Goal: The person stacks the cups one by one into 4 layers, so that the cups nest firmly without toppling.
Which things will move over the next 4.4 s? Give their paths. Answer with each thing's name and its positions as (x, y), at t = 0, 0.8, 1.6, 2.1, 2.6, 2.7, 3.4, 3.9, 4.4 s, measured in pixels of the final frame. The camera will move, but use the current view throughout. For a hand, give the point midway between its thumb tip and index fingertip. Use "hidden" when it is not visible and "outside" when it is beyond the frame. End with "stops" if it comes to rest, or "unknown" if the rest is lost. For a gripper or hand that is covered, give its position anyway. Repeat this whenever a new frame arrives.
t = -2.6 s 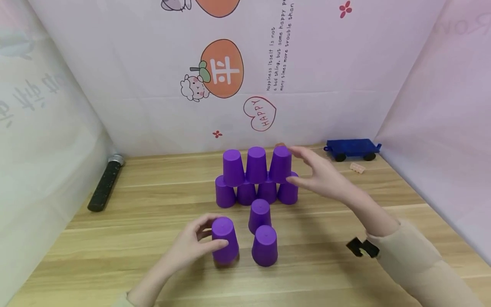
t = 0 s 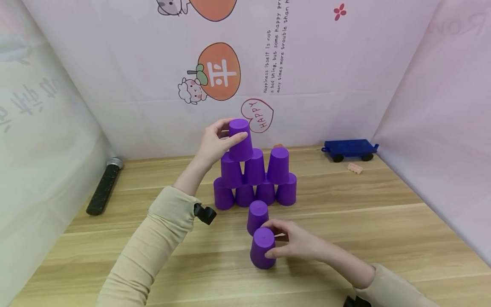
purple plastic cup: (263, 248) (265, 249) (295, 223) (314, 195) (310, 154) (306, 147) (272, 134) (268, 137) (268, 138)
left hand: (247, 128) (242, 129) (207, 146) (215, 175) (233, 197) (236, 199) (256, 209) (263, 213) (265, 213)
right hand: (267, 243) (268, 240) (301, 214) (321, 186) (317, 145) (312, 137) (276, 124) (271, 127) (271, 129)

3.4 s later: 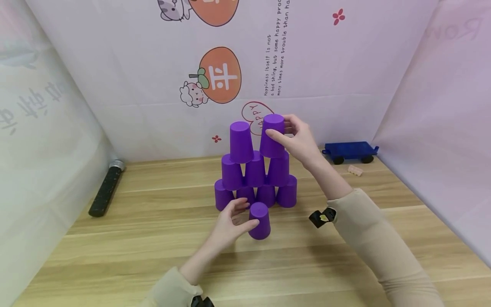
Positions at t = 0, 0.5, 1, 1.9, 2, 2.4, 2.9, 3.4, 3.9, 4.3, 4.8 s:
purple plastic cup: (259, 221) (259, 221) (259, 221) (247, 220) (243, 216) (231, 203) (219, 178) (223, 163) (227, 141) (241, 114) (252, 103)
left hand: (257, 210) (264, 214) (265, 214) (254, 212) (249, 208) (235, 193) (223, 168) (225, 152) (231, 131) (245, 102) (257, 89)
right hand: (277, 126) (272, 129) (272, 131) (291, 140) (294, 145) (304, 161) (300, 182) (293, 189) stops

